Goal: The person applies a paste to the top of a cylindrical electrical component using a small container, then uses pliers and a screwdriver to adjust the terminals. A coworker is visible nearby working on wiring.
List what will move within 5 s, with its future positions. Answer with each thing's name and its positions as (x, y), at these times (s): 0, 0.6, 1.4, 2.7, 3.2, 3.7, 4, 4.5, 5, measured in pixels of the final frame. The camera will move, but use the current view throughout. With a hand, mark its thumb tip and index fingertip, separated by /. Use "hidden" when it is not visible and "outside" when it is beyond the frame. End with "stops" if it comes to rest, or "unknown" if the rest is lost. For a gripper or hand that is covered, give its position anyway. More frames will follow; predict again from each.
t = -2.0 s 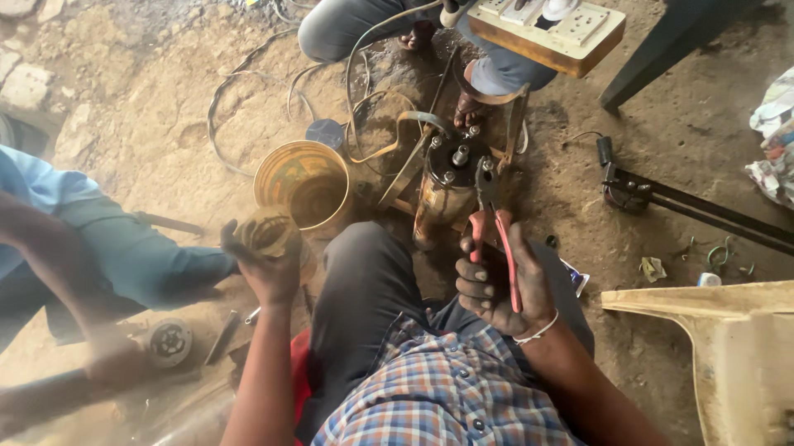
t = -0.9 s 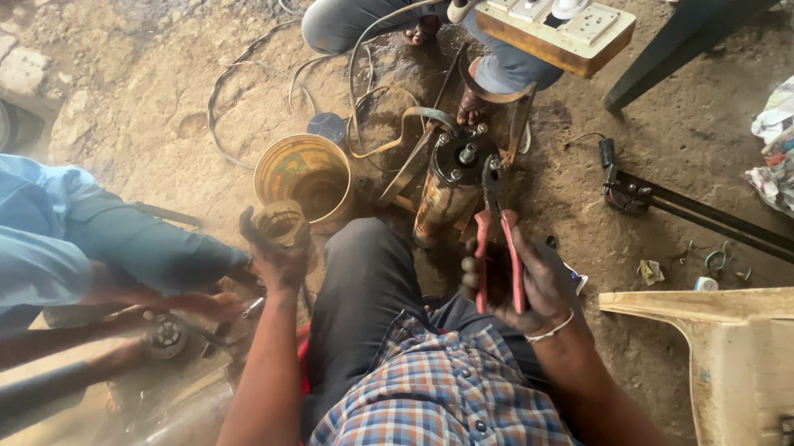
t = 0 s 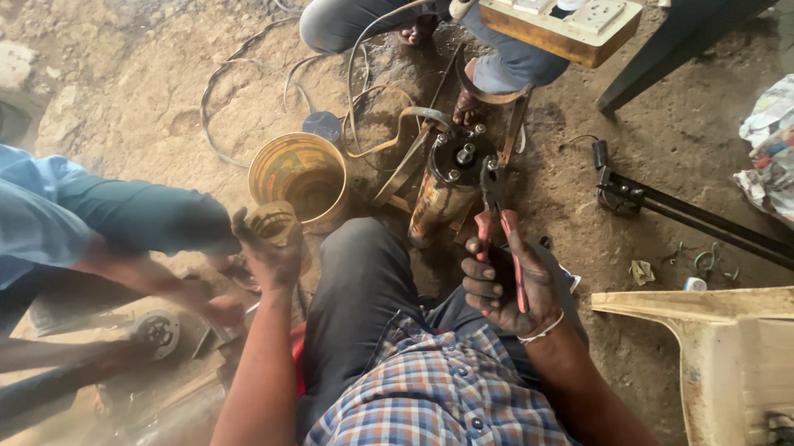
red-handled pliers: (495, 217) (500, 207) (524, 210) (574, 208) (577, 207) (577, 213) (565, 211) stops
small clear plastic jar: (274, 227) (276, 219) (291, 203) (419, 94) (420, 94) (395, 121) (290, 200) (285, 235) (287, 244)
cylindrical pump motor: (449, 186) (458, 170) (483, 163) (531, 163) (534, 163) (532, 167) (514, 167) (524, 163) (525, 165)
left hand: (299, 226)/(242, 209) (300, 217)/(244, 201) (321, 203)/(263, 181) (493, 129)/(555, 61) (485, 159)/(557, 67) (433, 139)/(371, 73) (322, 200)/(258, 175) (309, 234)/(257, 210) (312, 239)/(261, 217)
right hand: (517, 228)/(480, 251) (520, 223)/(482, 244) (547, 231)/(509, 251) (605, 228)/(559, 254) (611, 231)/(550, 226) (609, 235)/(563, 260) (594, 233)/(550, 259) (594, 233)/(553, 254) (590, 238)/(547, 259)

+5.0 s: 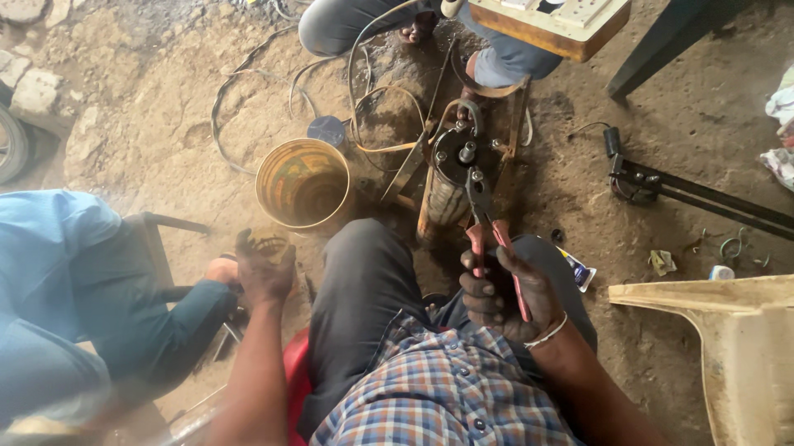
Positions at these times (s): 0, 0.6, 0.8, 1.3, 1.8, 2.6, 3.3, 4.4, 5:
small clear plastic jar: (270, 253) (264, 254) (263, 256) (263, 256) (262, 251) (263, 251) (261, 252) (359, 145) (357, 123)
left hand: (293, 248)/(246, 230) (286, 245)/(239, 228) (285, 247)/(239, 230) (285, 248)/(237, 231) (285, 246)/(236, 228) (284, 246)/(238, 228) (281, 247)/(235, 229) (399, 165)/(396, 89) (426, 152)/(481, 98)

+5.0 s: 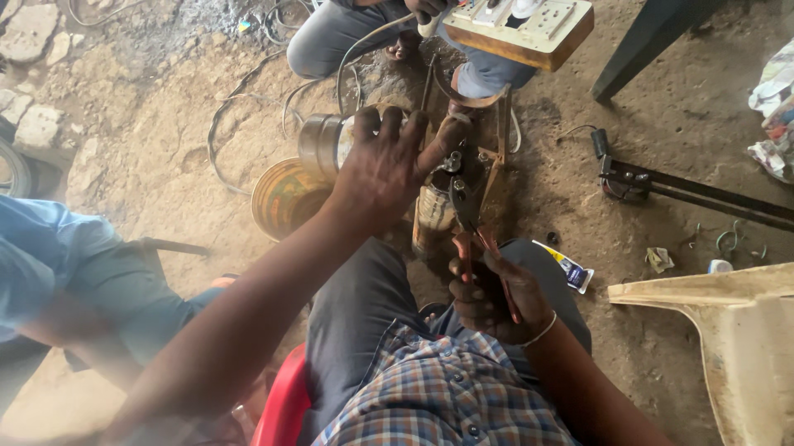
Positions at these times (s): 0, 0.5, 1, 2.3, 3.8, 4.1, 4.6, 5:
red-handled pliers: (471, 234) (473, 235) (458, 231) (442, 232) (468, 196) (456, 184) (462, 164) (458, 155)
small clear plastic jar: (350, 144) (352, 147) (255, 193) (245, 266) (216, 279) (210, 278) (211, 260) (201, 203)
cylindrical pump motor: (439, 193) (441, 195) (428, 192) (414, 186) (422, 172) (410, 161) (426, 131) (414, 110)
left hand: (415, 166)/(461, 116) (415, 175)/(449, 105) (282, 187)/(195, 166) (269, 255)/(209, 243) (238, 266)/(172, 254) (232, 261)/(166, 251) (228, 245)/(161, 235) (214, 208)/(127, 178)
right hand: (493, 249)/(462, 272) (493, 249)/(463, 270) (477, 248)/(450, 270) (467, 244)/(435, 273) (468, 203)/(442, 227) (469, 191)/(438, 221) (480, 177)/(437, 202) (480, 156)/(438, 192)

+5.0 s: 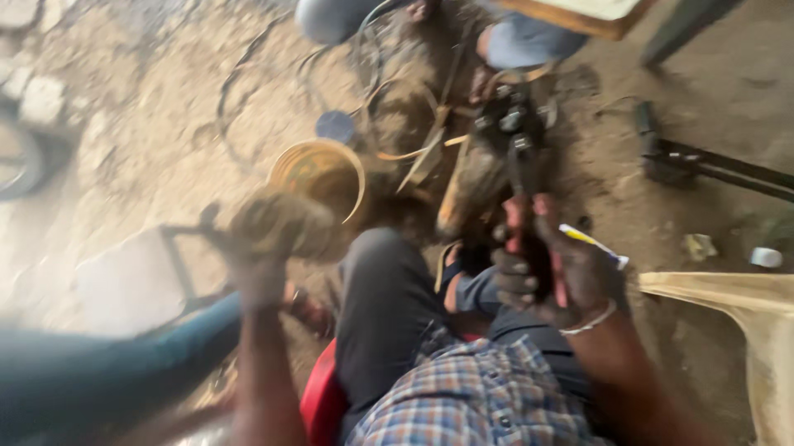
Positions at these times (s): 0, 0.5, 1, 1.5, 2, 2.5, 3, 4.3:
red-handled pliers: (527, 204) (545, 210) (556, 207) (565, 214) (567, 215) (568, 215) (565, 218) (553, 230)
small clear plastic jar: (283, 225) (326, 223) (368, 182) (466, 101) (464, 104) (468, 102) (422, 125) (288, 282)
cylindrical pump motor: (488, 161) (487, 167) (514, 168) (527, 178) (529, 179) (530, 179) (530, 177) (515, 187)
left hand: (295, 230)/(221, 206) (344, 229)/(279, 194) (407, 215)/(342, 150) (463, 156)/(492, 47) (465, 143)/(509, 57) (472, 123)/(512, 50) (428, 165)/(399, 85) (310, 291)/(263, 272)
right hand: (548, 206)/(508, 237) (565, 216)/(519, 246) (579, 222)/(529, 246) (582, 227)/(539, 254) (585, 226)/(542, 253) (584, 226)/(540, 255) (591, 235)/(541, 257) (573, 254)/(532, 270)

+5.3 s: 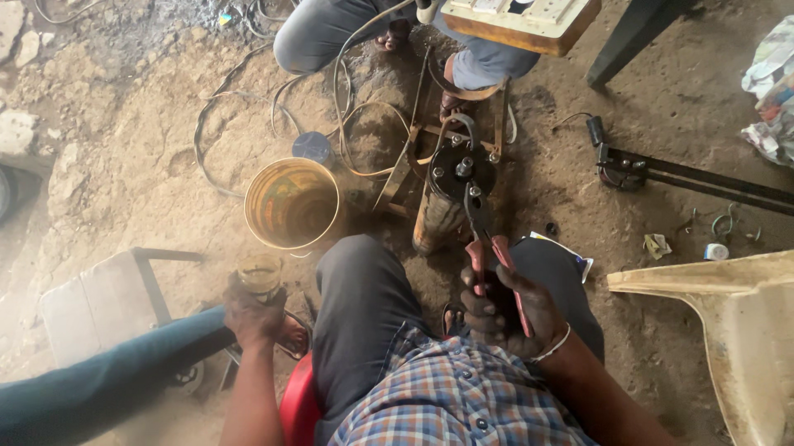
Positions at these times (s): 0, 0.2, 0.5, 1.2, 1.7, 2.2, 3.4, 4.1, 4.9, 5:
right hand: (505, 266)/(472, 283) (502, 266)/(473, 283) (503, 265)/(471, 282) (501, 264)/(470, 282) (501, 263)/(469, 281) (501, 260)/(469, 279) (503, 258)/(470, 277) (502, 261)/(472, 279) (500, 252)/(473, 274) (503, 245)/(476, 270)

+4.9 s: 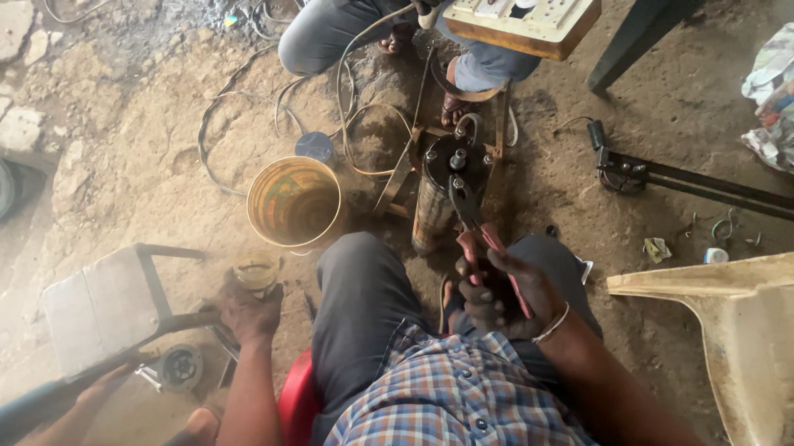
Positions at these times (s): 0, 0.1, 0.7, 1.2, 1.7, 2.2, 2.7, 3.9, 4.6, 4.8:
red-handled pliers: (474, 233) (476, 230) (477, 192) (480, 188) (477, 191) (472, 188) (470, 185) (472, 186) (460, 192) (462, 190)
small clear plastic jar: (256, 274) (258, 274) (261, 275) (268, 272) (273, 269) (287, 230) (325, 154) stops
cylindrical pump motor: (445, 191) (445, 191) (445, 179) (447, 175) (445, 173) (442, 167) (441, 165) (444, 165) (452, 160) (452, 159)
left hand: (280, 287)/(232, 268) (280, 287)/(233, 268) (285, 291)/(238, 273) (293, 283)/(245, 265) (298, 281)/(253, 262) (312, 242)/(273, 220) (347, 177)/(296, 133) (346, 176)/(296, 130) (353, 174)/(302, 123) (348, 178)/(296, 129)
right hand: (495, 251)/(469, 272) (498, 245)/(472, 269) (492, 200)/(470, 227) (499, 196)/(471, 222) (497, 197)/(468, 226) (491, 197)/(461, 222) (490, 194)/(462, 218) (488, 191)/(462, 217) (466, 197)/(438, 209) (461, 191)/(441, 213)

